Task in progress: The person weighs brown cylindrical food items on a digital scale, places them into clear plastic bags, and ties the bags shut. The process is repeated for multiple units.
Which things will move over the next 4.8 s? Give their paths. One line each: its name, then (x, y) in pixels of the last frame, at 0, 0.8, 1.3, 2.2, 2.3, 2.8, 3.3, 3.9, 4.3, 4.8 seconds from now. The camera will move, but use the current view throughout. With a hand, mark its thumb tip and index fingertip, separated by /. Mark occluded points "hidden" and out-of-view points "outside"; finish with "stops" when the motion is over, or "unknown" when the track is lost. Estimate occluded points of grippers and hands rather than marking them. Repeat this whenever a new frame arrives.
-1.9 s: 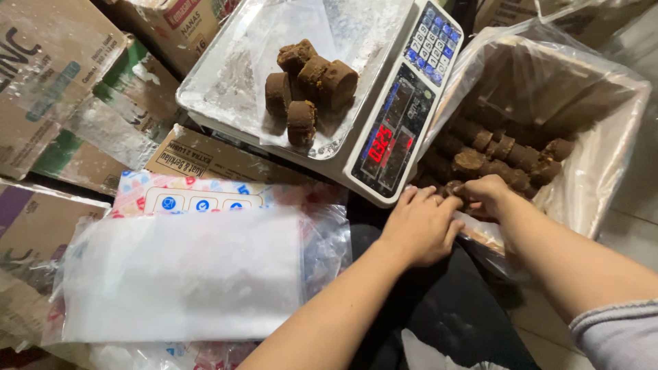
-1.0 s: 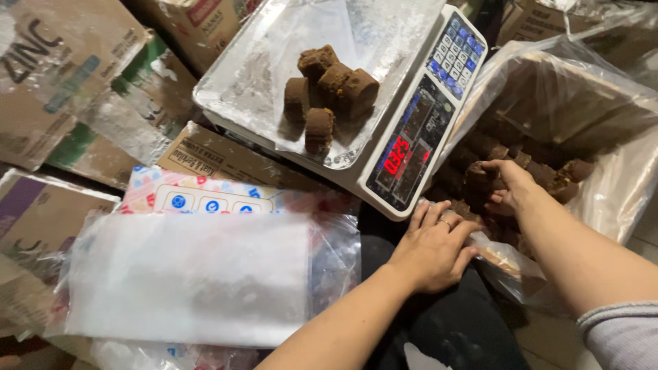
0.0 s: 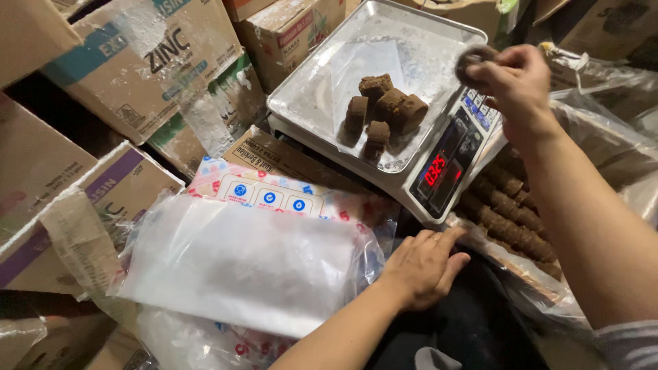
dark rounded brown sugar block: (476, 66) (414, 83) stops
flat brown sugar disc: hidden hidden hidden hidden hidden (508, 237) (456, 92) (401, 96) (401, 96) (403, 90)
left hand: (465, 259)/(459, 228) (456, 256)/(445, 217) (459, 252)/(447, 252) (461, 243)/(447, 254) stops
right hand: (475, 74)/(499, 62) (422, 79)/(430, 72) (473, 100)/(477, 92) (505, 254)/(516, 257) (505, 258)/(510, 255) (515, 239)/(517, 231) (477, 93)/(483, 81) (434, 89)/(443, 83) (426, 81)/(437, 70) (381, 109)/(406, 59)

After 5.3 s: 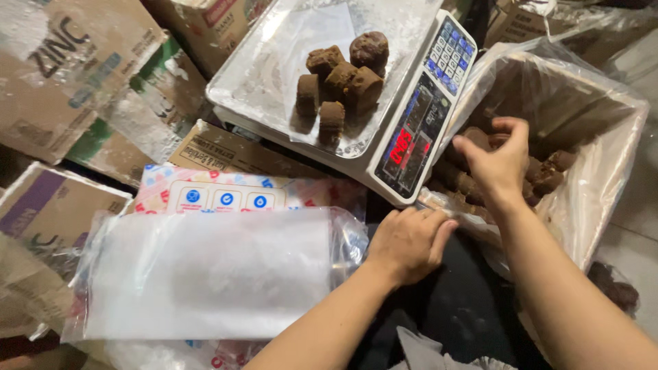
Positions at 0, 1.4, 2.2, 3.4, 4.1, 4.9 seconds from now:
glossy brown sugar lump: hidden hidden (447, 155) (305, 86) (297, 90) (443, 84)
left hand: (451, 225)/(446, 226) (464, 215)/(461, 205) (443, 149)/(424, 137) (321, 88)/(311, 79) (311, 95)/(302, 84) (438, 84)/(437, 61)
right hand: (459, 141)/(499, 122) (471, 127)/(494, 119) (480, 147)/(476, 134) (419, 78)/(417, 73) (358, 99)/(368, 49) (443, 84)/(475, 54)

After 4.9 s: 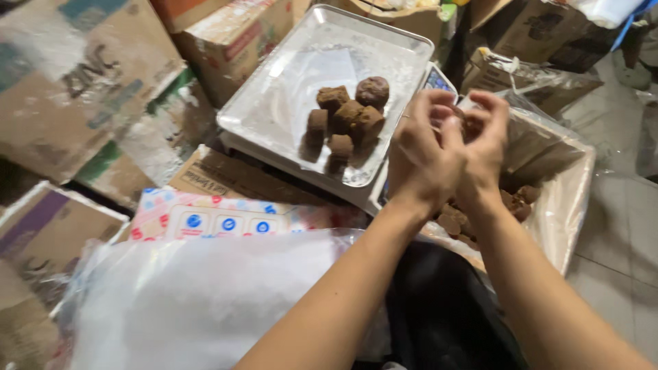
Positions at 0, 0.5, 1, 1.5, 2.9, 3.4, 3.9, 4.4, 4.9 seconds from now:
glossy brown sugar lump: (460, 119) (487, 201) (464, 211) (463, 210) hidden (457, 220) stops
rough dark brown sugar disc: hidden hidden (539, 195) (545, 191) (374, 101) stops
left hand: (450, 119)/(448, 100) (502, 197)/(497, 186) (488, 219)/(480, 205) (485, 225)/(478, 206) (363, 164)/(345, 141) (360, 172)/(347, 153) (342, 182)/(327, 163) (293, 241)/(281, 230) (336, 303)/(326, 284)
right hand: (447, 119)/(473, 97) (479, 204)/(492, 191) (516, 214)/(517, 205) (525, 214)/(533, 205) (366, 127)/(387, 79) (400, 110)/(419, 72) (394, 130)/(410, 97) (363, 228)/(365, 211) (392, 279)/(386, 279)

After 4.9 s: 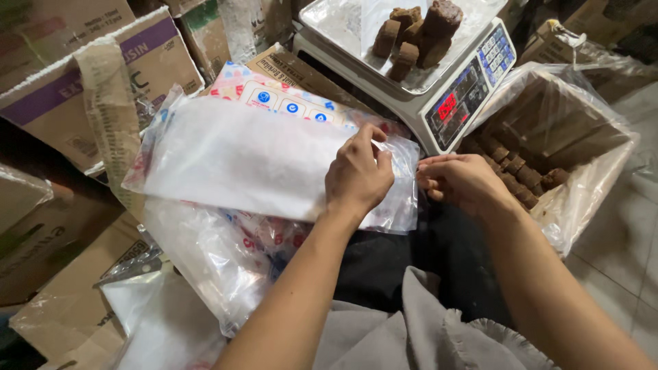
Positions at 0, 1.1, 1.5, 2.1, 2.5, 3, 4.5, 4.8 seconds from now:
clear plastic bag: (288, 164) (484, 191) outside (649, 220) (640, 215) (608, 224) (645, 233) (656, 230)
left hand: (386, 151)/(380, 138) (559, 165)/(553, 150) outside outside/(597, 198) (645, 227)/(588, 211) (592, 230)/(552, 205) (604, 211)/(576, 179) (617, 194)/(596, 195)
right hand: (428, 166)/(421, 168) (593, 177)/(579, 175) outside (601, 243)/(614, 233) (606, 242)/(616, 237) (591, 243)/(606, 235) outside/(650, 219) (617, 241)/outside

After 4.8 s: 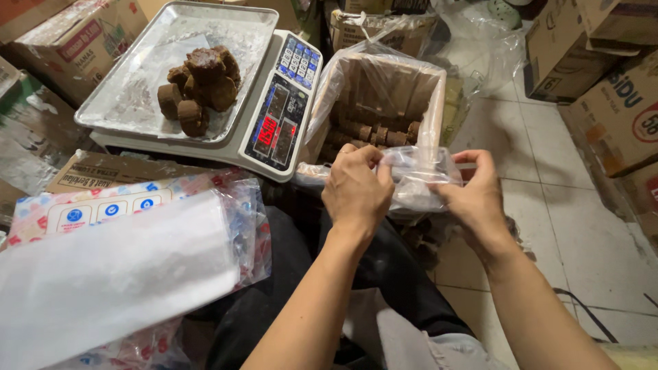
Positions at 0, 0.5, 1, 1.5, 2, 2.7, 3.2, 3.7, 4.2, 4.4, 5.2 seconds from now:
rough dark brown sugar disc: (205, 63) (205, 63) (205, 63) (205, 63) (205, 63) (201, 72) (210, 63) (197, 116) hidden hidden hidden
smooth brown sugar cylinder: (220, 91) (220, 91) (220, 91) (220, 91) (220, 91) (214, 91) (220, 81) (212, 128) hidden hidden hidden
ridged brown sugar disc: (191, 116) (191, 116) (191, 116) (191, 116) (191, 116) (191, 116) (191, 116) (191, 116) (191, 116) (189, 120) (239, 161)
clear plastic bag: (416, 179) (417, 183) (392, 175) (341, 135) (282, 165) (230, 171) (234, 154) (242, 163) (235, 164) (233, 170) (236, 169)
left hand: (388, 161)/(381, 166) (385, 178)/(389, 164) (354, 172)/(346, 154) (324, 151)/(310, 137) (257, 194)/(250, 165) (181, 201)/(197, 174) (198, 174)/(202, 157) (207, 147)/(216, 122) (208, 173)/(199, 140) (205, 171)/(196, 144) (204, 173)/(199, 147)
right hand: (430, 186)/(456, 159) (428, 185)/(441, 162) (419, 182)/(441, 150) (345, 170)/(345, 151) (268, 129)/(266, 103) (214, 106)/(190, 52) (205, 86)/(189, 42) (210, 152)/(177, 121) (189, 111)/(191, 94) (167, 126)/(187, 88) (202, 143)/(194, 109)

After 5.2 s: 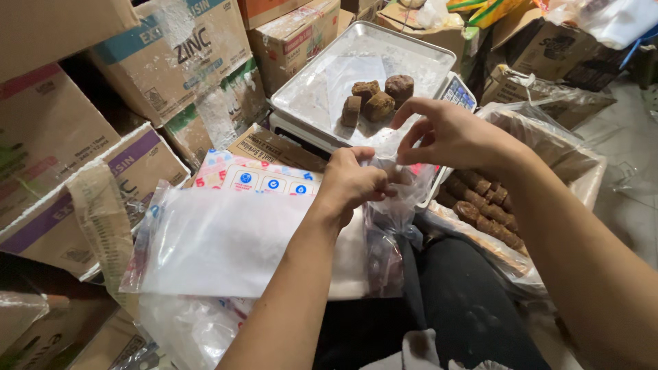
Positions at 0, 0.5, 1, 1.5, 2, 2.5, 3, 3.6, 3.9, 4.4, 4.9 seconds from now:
dark rounded brown sugar block: (399, 88) (399, 88) (391, 87) (387, 90) (411, 83) (416, 154) hidden hidden hidden hidden hidden
crumbly brown sugar disc: (378, 106) (378, 106) (375, 101) (376, 102) (395, 72) (403, 156) (404, 182) (391, 178) (387, 175) (388, 174) hidden
chipped brown sugar block: (365, 90) (365, 90) (365, 90) (365, 90) (365, 90) (365, 90) (365, 90) (365, 90) (355, 99) (363, 101) (397, 142)
round brown sugar disc: (351, 110) (351, 110) (351, 110) (351, 110) (351, 110) (351, 110) (351, 110) (351, 110) (347, 109) (354, 109) (382, 163)
clear plastic bag: (403, 187) (396, 177) (398, 173) (397, 177) (398, 185) (409, 198) (410, 195) (392, 192) (392, 189) (391, 186) (393, 205)
left hand: (381, 181)/(373, 155) (370, 179)/(368, 153) (374, 178)/(371, 153) (371, 182)/(365, 155) (378, 181)/(373, 153) (395, 183)/(395, 157) (388, 197)/(379, 160) (370, 195)/(360, 161) (369, 192)/(361, 160) (367, 189)/(359, 161) (380, 184)/(378, 161)
right hand: (401, 158)/(400, 127) (370, 119)/(393, 54) (369, 123)/(380, 80) (375, 116)/(384, 93) (398, 74)/(395, 65) (419, 130)/(390, 147) (402, 134)/(397, 135) (341, 131)/(347, 73) (342, 129)/(342, 100) (357, 129)/(346, 98) (407, 153)/(373, 136)

